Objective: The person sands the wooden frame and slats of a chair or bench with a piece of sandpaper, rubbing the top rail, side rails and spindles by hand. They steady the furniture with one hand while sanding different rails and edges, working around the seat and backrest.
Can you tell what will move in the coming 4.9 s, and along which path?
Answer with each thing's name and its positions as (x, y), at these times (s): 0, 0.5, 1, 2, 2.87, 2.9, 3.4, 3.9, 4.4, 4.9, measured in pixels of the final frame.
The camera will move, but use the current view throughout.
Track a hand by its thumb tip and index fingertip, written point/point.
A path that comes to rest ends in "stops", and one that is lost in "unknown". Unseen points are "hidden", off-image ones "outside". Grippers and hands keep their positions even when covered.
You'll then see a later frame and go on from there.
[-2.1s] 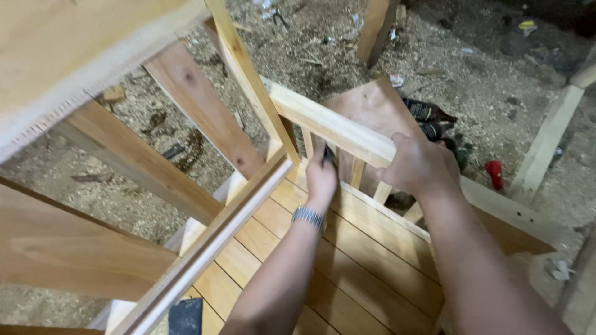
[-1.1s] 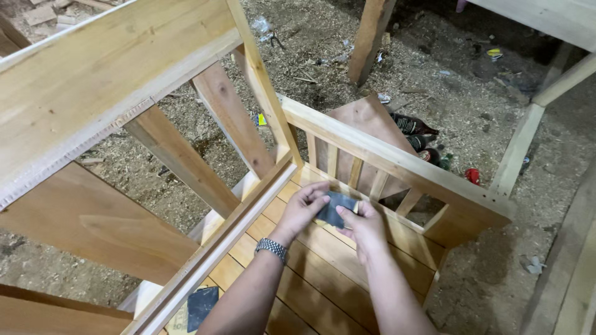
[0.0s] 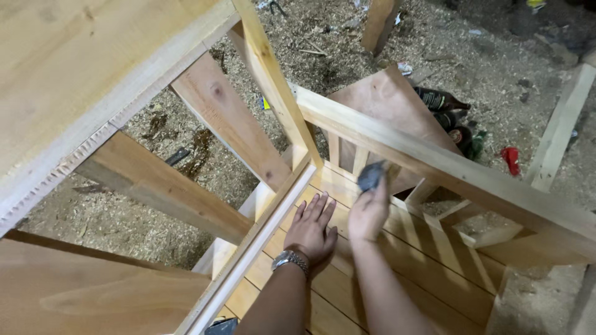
dark gray folded sandpaper: (371, 176) (358, 169) (362, 169) (360, 162) (366, 164) (365, 165) (361, 165) (363, 160) (363, 161) (367, 182)
right hand: (372, 189)/(383, 168) (342, 167)/(374, 154) (362, 167)/(377, 152) (353, 166)/(378, 146) (356, 173)/(379, 156) (357, 173)/(378, 157) (358, 170)/(375, 145) (356, 173)/(372, 152) (359, 169)/(374, 147) (366, 187)/(375, 174)

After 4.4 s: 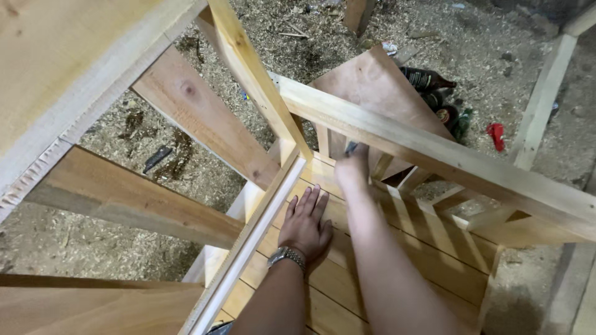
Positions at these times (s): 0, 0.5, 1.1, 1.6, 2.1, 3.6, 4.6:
dark gray folded sandpaper: (351, 148) (356, 169) (353, 162) (359, 161) (353, 158) (342, 163) (342, 161)
right hand: (348, 157)/(361, 133) (356, 174)/(364, 160) (351, 165)/(363, 151) (356, 165)/(363, 153) (342, 165)/(363, 152) (331, 174)/(365, 151) (331, 171)/(340, 155)

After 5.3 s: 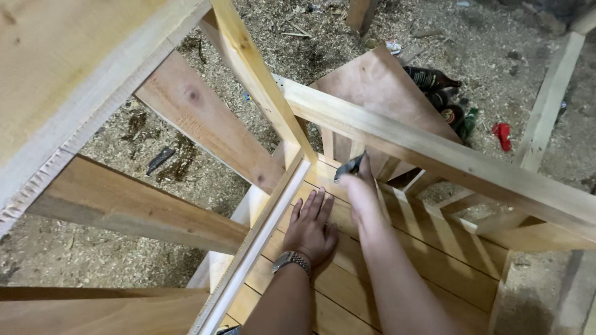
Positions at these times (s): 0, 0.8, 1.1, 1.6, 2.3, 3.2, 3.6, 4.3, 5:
dark gray folded sandpaper: (349, 167) (356, 163) (352, 170) (343, 167) (344, 163) (364, 162) (354, 195) (383, 198) (312, 140)
left hand: (335, 226)/(329, 196) (335, 226)/(329, 197) (335, 226)/(330, 196) (335, 226)/(328, 197) (333, 224)/(328, 198) (335, 225)/(330, 196) (336, 224)/(329, 193) (329, 183)/(342, 180) (313, 142)/(309, 135)
right hand: (343, 180)/(361, 152) (346, 176)/(364, 146) (337, 179)/(369, 151) (329, 174)/(356, 156) (326, 169)/(355, 160) (356, 169)/(366, 147) (358, 202)/(360, 189) (393, 201)/(393, 186) (390, 151)/(384, 103)

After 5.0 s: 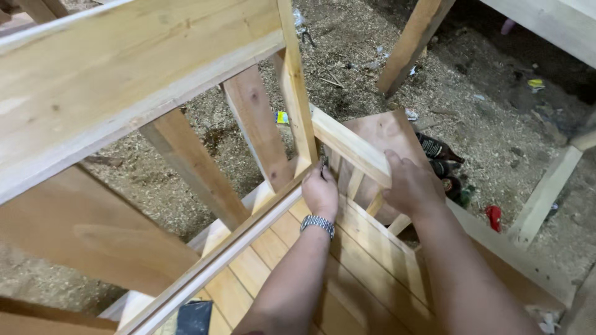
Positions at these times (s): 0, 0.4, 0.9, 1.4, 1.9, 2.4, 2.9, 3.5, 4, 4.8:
dark gray folded sandpaper: (323, 167) (326, 163) (329, 159) (331, 161) (330, 153) (333, 159) (329, 161) (327, 172) (329, 170) (319, 182)
left hand: (324, 168)/(322, 163) (333, 167)/(331, 157) (331, 167)/(329, 150) (329, 162)/(330, 150) (336, 154)/(333, 144) (332, 165)/(324, 141) (331, 169)/(324, 143) (329, 177)/(327, 158) (329, 176)/(328, 161) (322, 180)/(316, 180)
right hand: (384, 191)/(389, 151) (386, 190)/(390, 151) (385, 193)/(391, 155) (384, 193)/(391, 156) (381, 193)/(390, 154) (382, 192)/(389, 155) (383, 192)/(390, 161) (382, 191)/(390, 159) (383, 191)/(391, 164) (381, 191)/(391, 159)

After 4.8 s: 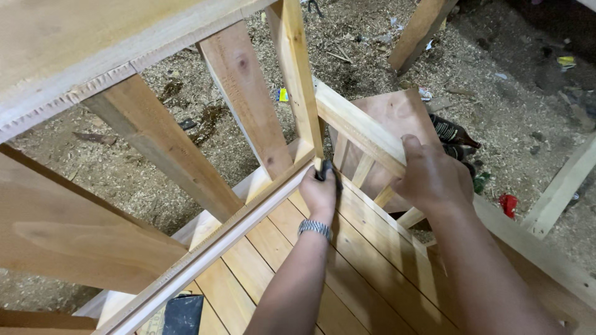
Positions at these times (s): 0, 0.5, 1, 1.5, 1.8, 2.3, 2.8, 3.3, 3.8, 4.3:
dark gray folded sandpaper: (325, 170) (334, 163) (334, 154) (334, 155) (335, 156) (335, 154) (335, 151) (336, 151) (334, 143) (331, 145)
left hand: (328, 168)/(323, 167) (335, 169)/(328, 150) (336, 159)/(334, 147) (338, 163)/(337, 158) (339, 166)/(334, 158) (339, 162)/(336, 155) (339, 157)/(334, 153) (338, 157)/(332, 143) (337, 149)/(336, 143) (332, 149)/(334, 140)

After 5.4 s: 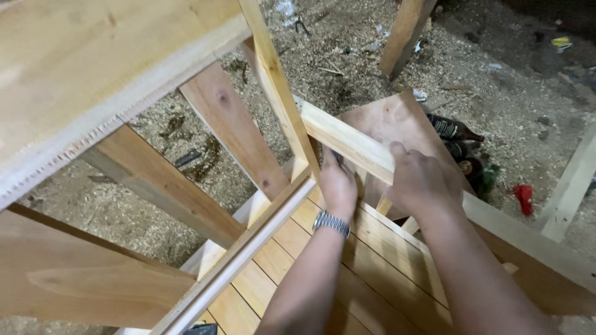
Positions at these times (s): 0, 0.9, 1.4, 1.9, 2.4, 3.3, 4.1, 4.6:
dark gray folded sandpaper: (336, 158) (324, 208) (316, 194) (384, 231) (376, 232) (359, 193) hidden hidden
left hand: (338, 159)/(327, 139) (316, 205)/(302, 188) (306, 189)/(315, 190) (370, 216)/(378, 222) (321, 247)/(317, 216) (322, 259)/(317, 230) (321, 270)/(317, 235) (321, 269)/(318, 235)
right hand: (394, 186)/(398, 157) (393, 188)/(399, 155) (396, 255)/(405, 231) (381, 231)/(378, 218) (375, 237)/(374, 234) (351, 200)/(362, 187) (344, 182)/(354, 174) (339, 183)/(362, 172)

